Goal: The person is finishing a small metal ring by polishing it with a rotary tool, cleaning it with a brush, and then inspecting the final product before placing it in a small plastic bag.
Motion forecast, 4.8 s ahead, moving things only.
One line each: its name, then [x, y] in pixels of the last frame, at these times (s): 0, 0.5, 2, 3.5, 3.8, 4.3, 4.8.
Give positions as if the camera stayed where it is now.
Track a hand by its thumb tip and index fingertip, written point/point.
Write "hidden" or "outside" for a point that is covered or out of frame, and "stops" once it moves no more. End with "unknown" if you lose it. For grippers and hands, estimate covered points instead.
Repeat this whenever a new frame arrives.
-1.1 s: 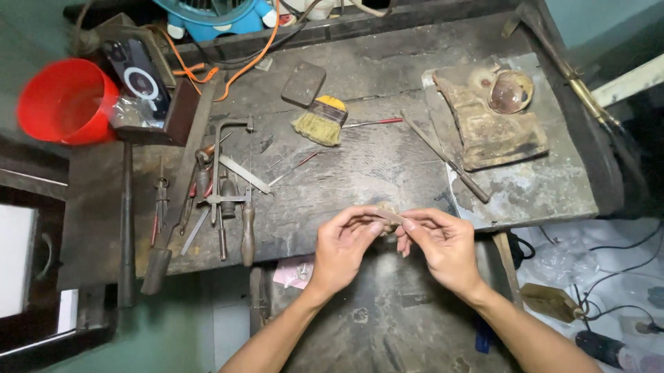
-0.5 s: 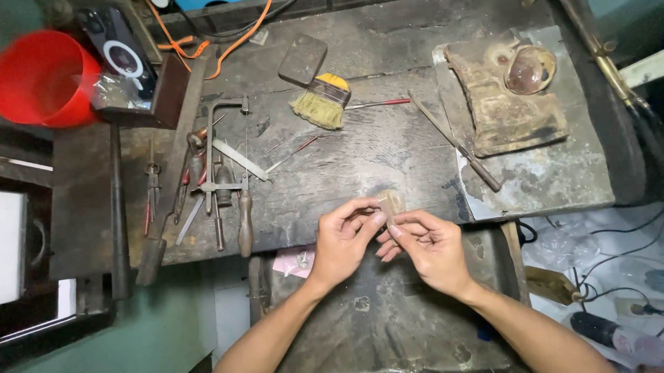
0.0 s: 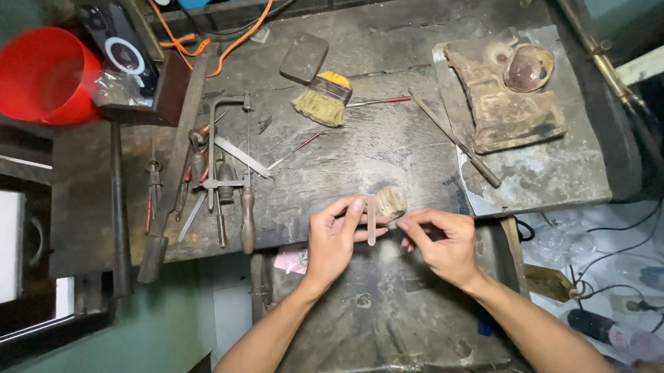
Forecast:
flat silver metal strip: [371, 220] [373, 223] [544, 114] [559, 124] stops
metal file with dark handle: [455, 141] [455, 141] [455, 141] [376, 123] [346, 101] stops
left hand: [362, 201]/[376, 199] [375, 217]/[372, 201] [380, 227]/[368, 264] [366, 286]/[368, 271] [353, 277]/[355, 255] [382, 295]/[399, 270] [341, 308]/[385, 314]
right hand: [402, 218]/[402, 233] [395, 223]/[392, 214] [546, 119]/[561, 106] [376, 108]/[393, 126] [349, 86]/[356, 92] [391, 253]/[407, 269] [504, 254]/[506, 229]

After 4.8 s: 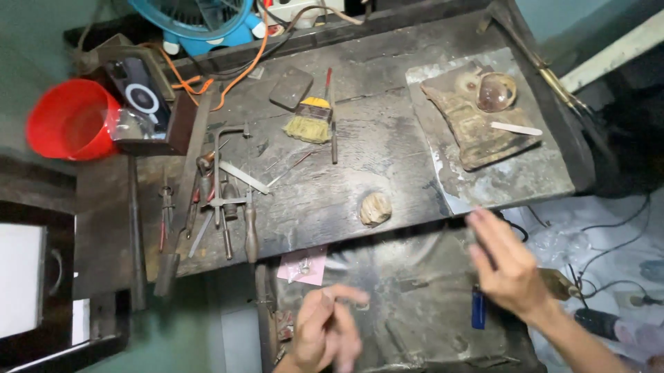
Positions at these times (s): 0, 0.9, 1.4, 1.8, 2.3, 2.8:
left hand: [331, 295]/[370, 299] [362, 119]/[349, 87] outside outside outside outside
right hand: [473, 242]/[470, 219] [555, 105]/[566, 97] [551, 100]/[563, 93] [551, 101]/[567, 93] [551, 105]/[569, 95] [546, 106]/[568, 96]

